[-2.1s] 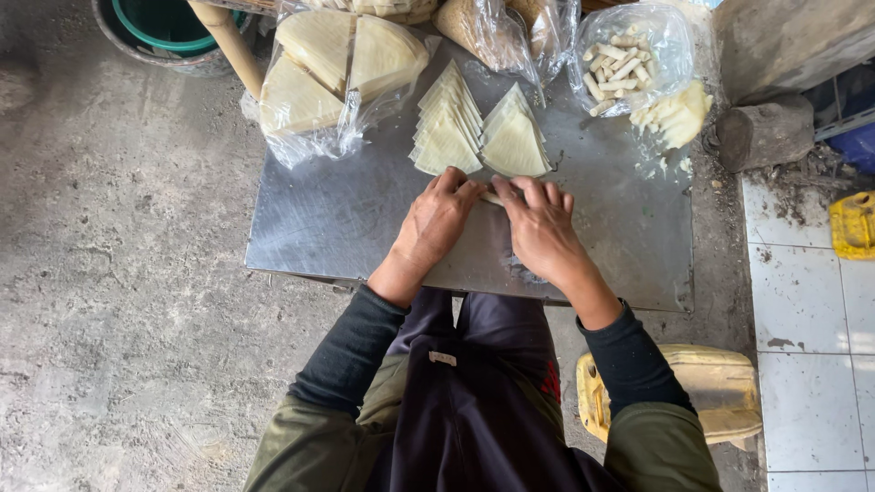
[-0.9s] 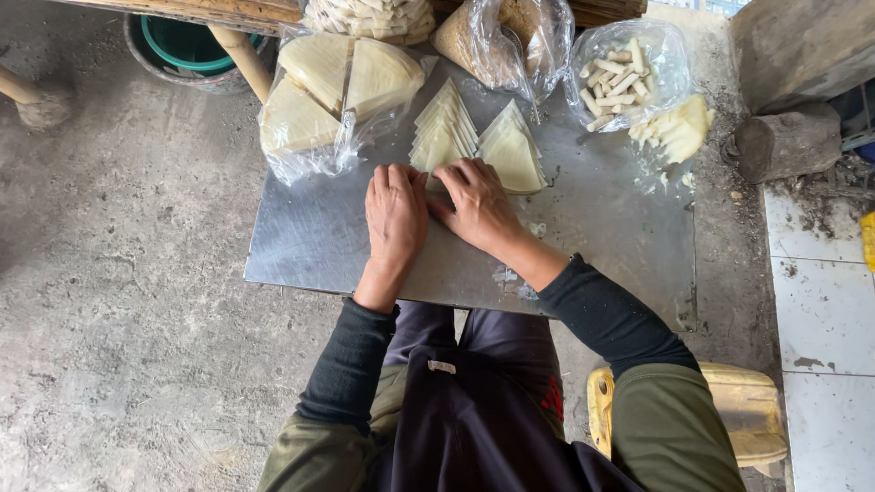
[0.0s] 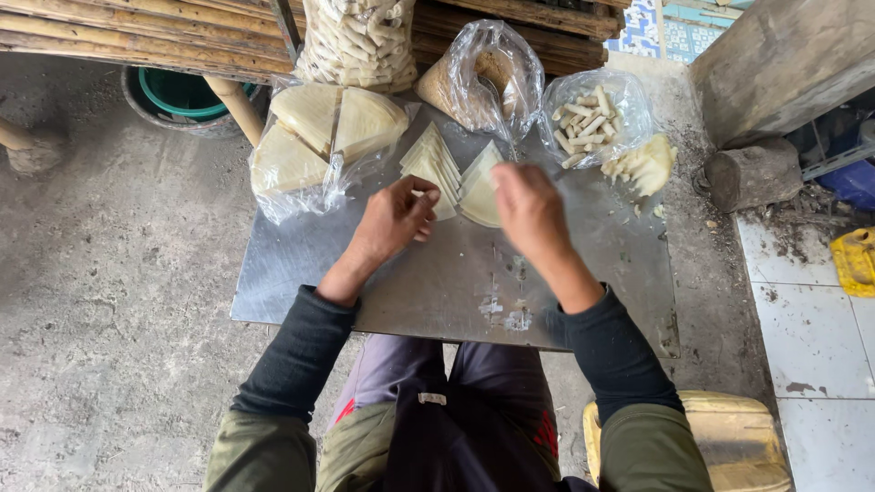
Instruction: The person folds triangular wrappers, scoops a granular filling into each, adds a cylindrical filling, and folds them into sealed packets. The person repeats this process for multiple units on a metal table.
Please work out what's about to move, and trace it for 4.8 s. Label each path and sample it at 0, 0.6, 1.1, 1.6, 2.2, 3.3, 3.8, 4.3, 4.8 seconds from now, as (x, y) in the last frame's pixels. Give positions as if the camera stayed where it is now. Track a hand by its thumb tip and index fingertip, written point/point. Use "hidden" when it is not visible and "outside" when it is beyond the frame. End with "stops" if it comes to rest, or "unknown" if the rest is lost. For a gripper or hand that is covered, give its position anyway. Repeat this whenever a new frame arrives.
triangular pastry wrapper: (436, 195) (453, 233) (458, 243) stops
metal spoon: (509, 134) (509, 134) (509, 134) (519, 89) (551, 84) (563, 93) (549, 88) (540, 96) (524, 112)
clear plastic bag of brown granular filling: (484, 79) (484, 79) (484, 79) (486, 74) (493, 60) (483, 88) stops
left hand: (430, 198)/(430, 197) (435, 244)/(432, 225) (441, 249)/(435, 233) (474, 111)/(443, 124) (473, 57)/(475, 75) (463, 142)/(442, 87) (462, 135)/(472, 123) (441, 247)/(424, 235) (441, 249)/(428, 243)
right hand: (501, 184)/(500, 174) (442, 260)/(444, 252) (494, 147)/(495, 116) (524, 116)/(525, 101) (533, 115)/(532, 101) (557, 112)/(554, 104) (530, 113)/(534, 104) (551, 109)/(549, 104) (531, 118)/(532, 109)

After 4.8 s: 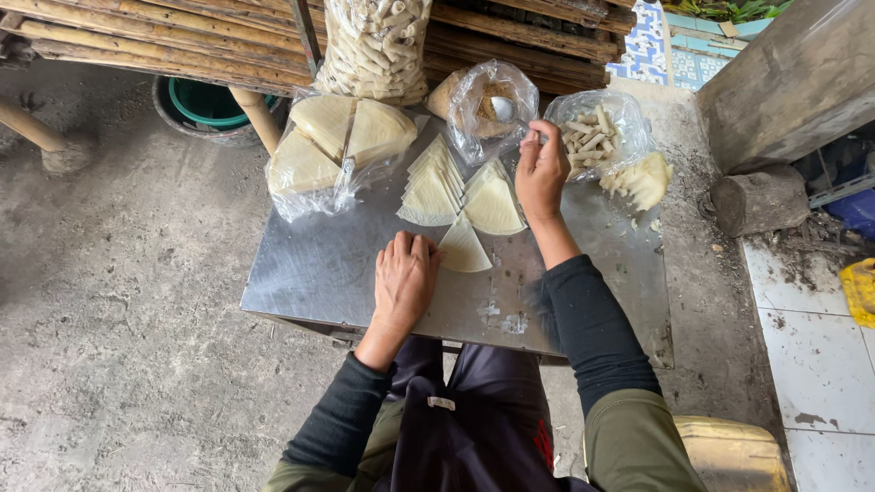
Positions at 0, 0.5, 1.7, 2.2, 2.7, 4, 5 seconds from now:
metal spoon: (520, 123) (531, 127) (539, 133) (513, 250) (501, 261) (512, 154) (512, 154)
left hand: (441, 255)/(429, 249) (441, 253)/(431, 245) (430, 250)/(424, 246) (427, 255)/(422, 250) (426, 257)/(424, 249) (432, 254)/(430, 246) (449, 275)/(449, 265)
right hand: (532, 133)/(533, 125) (559, 130)/(557, 127) (581, 143)/(578, 140) (561, 253)/(554, 245) (538, 280)/(531, 272) (492, 270)/(489, 246) (483, 272)/(479, 264)

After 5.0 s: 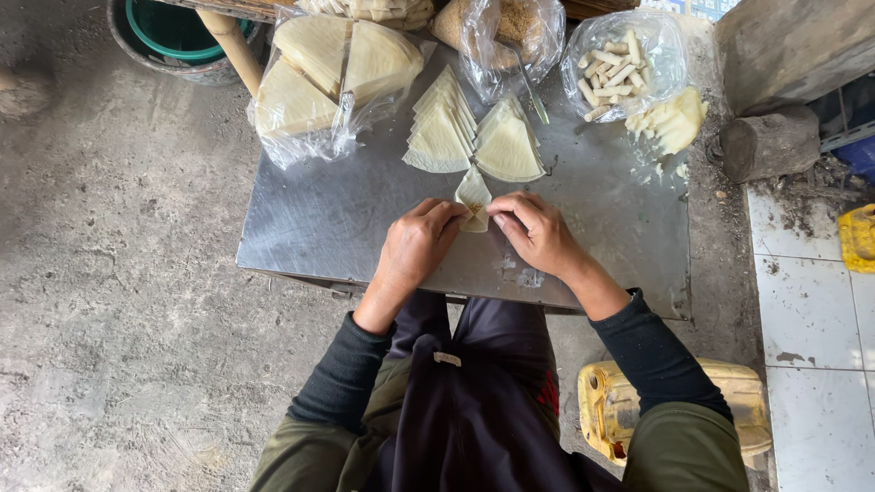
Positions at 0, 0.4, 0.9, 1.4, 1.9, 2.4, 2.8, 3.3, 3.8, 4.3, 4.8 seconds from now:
left hand: (461, 221)/(461, 210) (462, 222)/(464, 210) (463, 219)/(467, 208) (466, 219)/(468, 209) (470, 232)/(468, 208) (471, 219)/(471, 208) (468, 198)/(459, 189) (465, 211)/(461, 201) (461, 202)/(457, 192) (463, 203)/(455, 193) (460, 191)/(454, 184)
right hand: (496, 218)/(493, 209) (487, 222)/(489, 208) (484, 233)/(486, 207) (482, 235)/(480, 219) (487, 224)/(482, 214) (491, 214)/(488, 206) (483, 202)/(485, 195) (477, 205)/(480, 199) (475, 204)/(476, 196) (472, 202)/(475, 194) (477, 194)/(478, 190)

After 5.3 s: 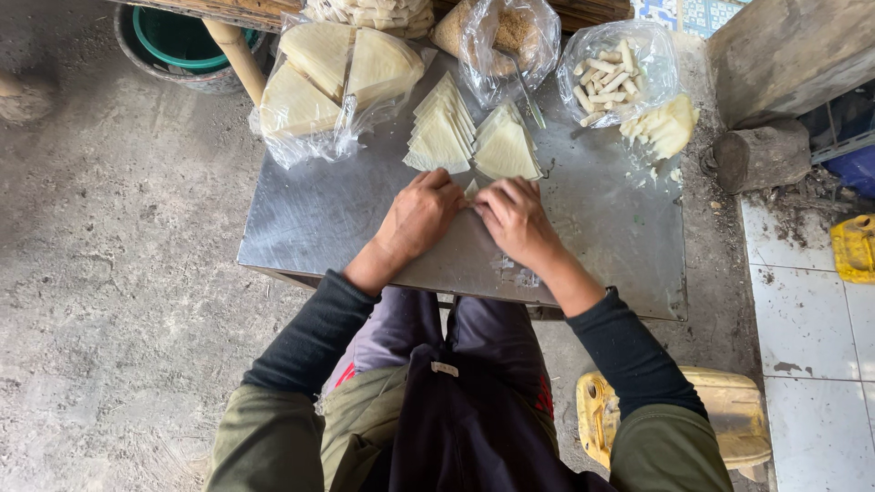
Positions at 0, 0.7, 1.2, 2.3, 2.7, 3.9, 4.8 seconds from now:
triangular pastry wrapper: hidden hidden hidden (438, 121) (484, 118) (503, 150) (503, 150)
triangular pastry wrapper: hidden hidden hidden hidden (441, 137) (459, 200) (463, 202)
metal spoon: (526, 94) (526, 94) (526, 94) (526, 94) (526, 94) (526, 94) (531, 41)
left hand: (461, 204)/(456, 200) (449, 202)/(453, 189) (440, 179)/(439, 163) (419, 142)/(412, 139) (421, 151)/(418, 147) (437, 202)/(429, 183) (441, 208)/(439, 191)
right hand: (474, 208)/(480, 202) (454, 217)/(464, 165) (477, 190)/(479, 183) (440, 149)/(442, 141) (497, 110)/(494, 107) (466, 211)/(469, 185) (540, 62)/(541, 48)

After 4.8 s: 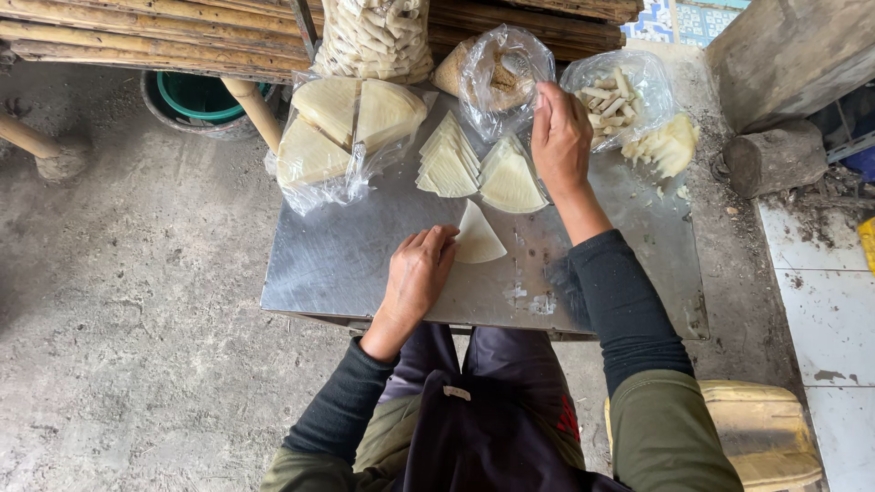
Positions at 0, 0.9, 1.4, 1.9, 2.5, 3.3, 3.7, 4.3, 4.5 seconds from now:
metal spoon: (530, 81) (541, 90) (552, 98) (528, 219) (518, 233) (546, 201) (538, 101) (523, 117) (523, 117)
right hand: (541, 99)/(541, 85) (563, 97)/(559, 90) (588, 102)/(582, 99) (585, 204)/(576, 206) (563, 233)/(554, 231) (612, 196)/(605, 196) (565, 103)/(567, 87) (506, 261)/(501, 255) (505, 258)/(500, 251)

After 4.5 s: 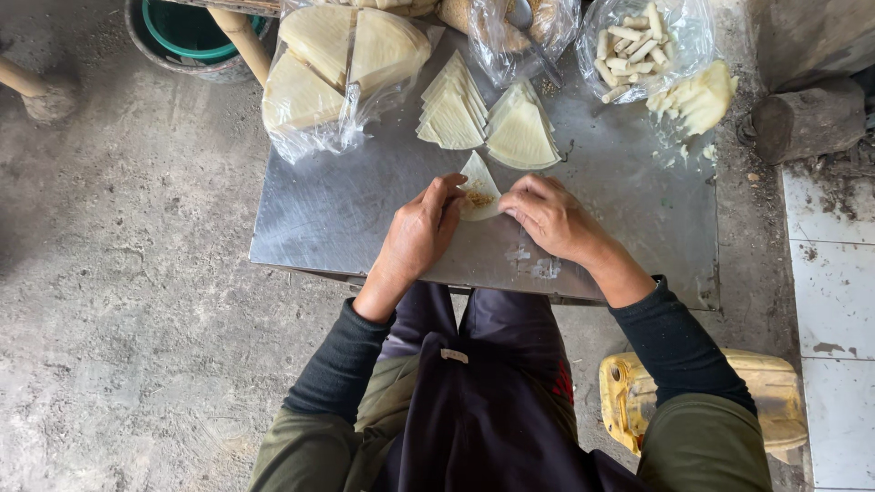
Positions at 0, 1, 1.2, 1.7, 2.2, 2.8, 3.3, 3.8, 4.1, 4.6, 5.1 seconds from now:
left hand: (459, 202)/(457, 178) (465, 213)/(467, 198) (470, 221)/(469, 197) (467, 215)/(469, 198) (465, 221)/(467, 199) (468, 196)/(464, 185) (466, 210)/(463, 197) (464, 199)/(458, 188) (468, 193)/(459, 186) (459, 187)/(456, 180) (461, 178)/(455, 170)
right hand: (508, 213)/(503, 206) (487, 221)/(481, 213) (484, 225)/(481, 212) (482, 214)/(480, 204) (485, 210)/(479, 200) (485, 203)/(481, 195) (476, 210)/(478, 200) (470, 207)/(479, 198) (473, 205)/(477, 185) (483, 191)/(480, 173) (486, 184)/(483, 173)

